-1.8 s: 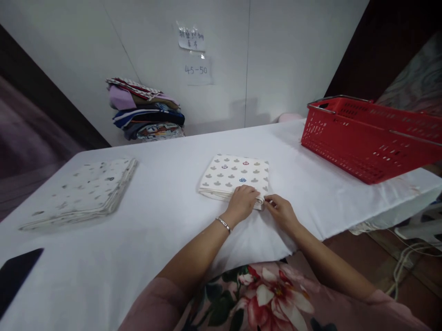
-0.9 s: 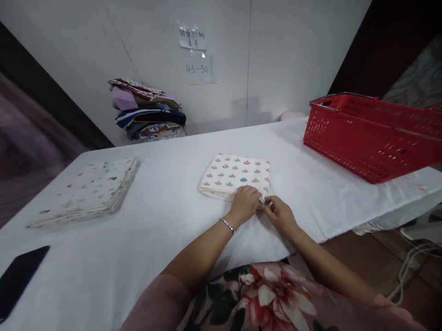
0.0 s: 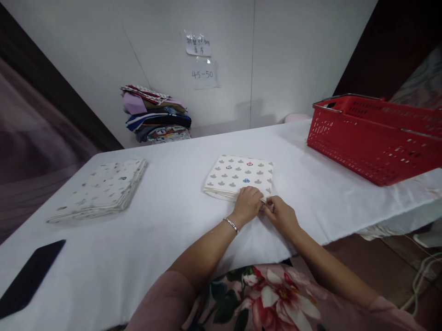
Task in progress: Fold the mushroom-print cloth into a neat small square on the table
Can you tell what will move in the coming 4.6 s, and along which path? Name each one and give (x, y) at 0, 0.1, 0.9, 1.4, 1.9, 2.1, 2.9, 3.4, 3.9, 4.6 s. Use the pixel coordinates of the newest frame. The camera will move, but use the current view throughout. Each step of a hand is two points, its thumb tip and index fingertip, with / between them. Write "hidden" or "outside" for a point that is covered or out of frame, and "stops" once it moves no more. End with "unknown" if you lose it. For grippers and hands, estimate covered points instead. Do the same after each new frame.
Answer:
left hand: (258, 201)/(262, 199) (259, 202)/(261, 200) (232, 198)/(233, 192) (208, 190)/(213, 185) (229, 193)/(233, 192) (230, 193)/(234, 192) (227, 194)/(230, 195) (244, 191)/(244, 181) (242, 192)/(243, 182) (216, 178)/(210, 176)
right hand: (265, 206)/(267, 205) (265, 206)/(266, 204) (264, 206)/(263, 204) (264, 206)/(263, 205) (255, 199)/(253, 199) (254, 199)/(253, 200) (256, 203)/(252, 202) (256, 204)/(252, 204) (239, 177)/(240, 169) (263, 180)/(267, 165)

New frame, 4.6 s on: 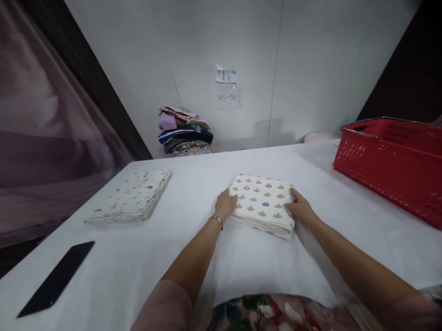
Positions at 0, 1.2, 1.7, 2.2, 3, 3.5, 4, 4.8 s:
left hand: (236, 195)/(230, 192) (274, 214)/(276, 210) (300, 207)/(298, 204) (302, 205)/(301, 204) (301, 206)/(300, 205) (296, 207)/(303, 199) (297, 207)/(302, 206) (297, 204)/(300, 206)
right hand: (286, 202)/(290, 186) (304, 209)/(301, 205) (306, 207)/(301, 205) (306, 207)/(301, 207) stops

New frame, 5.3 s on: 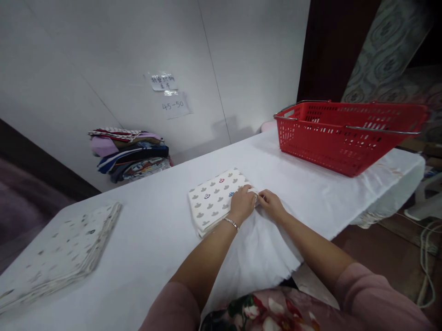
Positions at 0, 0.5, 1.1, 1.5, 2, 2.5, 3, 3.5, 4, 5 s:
left hand: (254, 196)/(254, 197) (254, 197)/(257, 197) (254, 196)/(256, 196) (253, 196)/(256, 191) (250, 202)/(253, 200) (241, 209)/(243, 206) (218, 220)/(220, 221) (208, 221)/(211, 222) (223, 213)/(219, 205) unknown
right hand: (258, 197)/(258, 199) (259, 197)/(258, 199) (258, 200)/(258, 200) (257, 200)/(257, 198) (259, 200)/(258, 199) (256, 199)/(255, 194) (259, 199)/(257, 197) (259, 200)/(256, 195) (261, 202)/(259, 196) (233, 195)/(234, 185)

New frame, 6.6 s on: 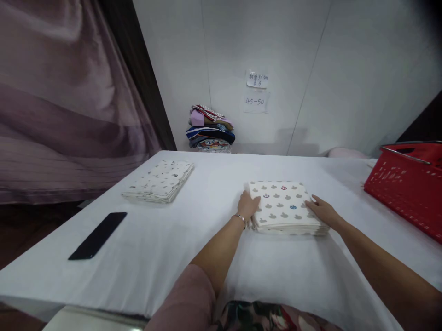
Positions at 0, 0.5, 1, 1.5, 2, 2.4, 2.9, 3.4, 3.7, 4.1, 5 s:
folded white mushroom-print cloth: (284, 205) (270, 202) stops
left hand: (259, 198)/(249, 194) (246, 190)/(236, 184) (238, 218)/(238, 207) (235, 212)/(244, 208) (233, 213)/(240, 209) (234, 214)/(234, 203) (239, 210)/(238, 205) (239, 206)/(241, 197) (253, 214)/(254, 211) (249, 213)/(252, 213) (250, 219)/(252, 216)
right hand: (307, 201)/(311, 197) (292, 203)/(296, 199) (303, 233)/(300, 220) (303, 235)/(296, 222) (302, 235)/(295, 225) (302, 236)/(295, 224) (302, 236)/(295, 225) (302, 236)/(294, 226) (303, 233)/(297, 224) (272, 218)/(267, 217) (271, 221)/(266, 220)

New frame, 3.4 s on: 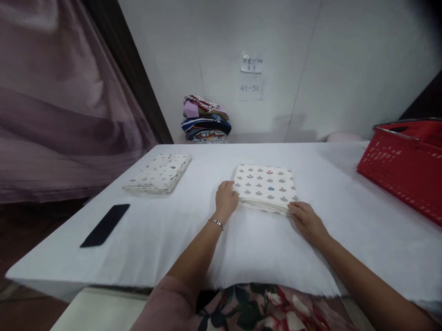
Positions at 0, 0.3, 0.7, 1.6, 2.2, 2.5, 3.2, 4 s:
left hand: (235, 192)/(237, 183) (248, 198)/(249, 195) (244, 197)/(247, 197) (245, 202)/(247, 200) (236, 200)/(240, 200) (259, 195)/(261, 189) (250, 182)/(248, 178) (256, 185)/(248, 174)
right hand: (294, 215)/(287, 206) (295, 212)/(290, 205) (265, 201)/(261, 200) (265, 203)/(261, 203) (265, 204)/(261, 203) (265, 205)/(259, 203) (292, 187)/(295, 182) (272, 174)/(275, 164)

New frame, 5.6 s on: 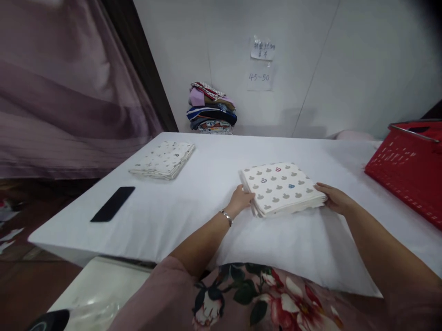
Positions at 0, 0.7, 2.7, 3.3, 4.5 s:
folded white mushroom-print cloth: (281, 188) (276, 194) (252, 195) (246, 195) (246, 188)
left hand: (256, 194)/(243, 184) (248, 193)/(245, 193) (229, 184)/(229, 187) (229, 183)/(230, 183) (227, 179)/(219, 175)

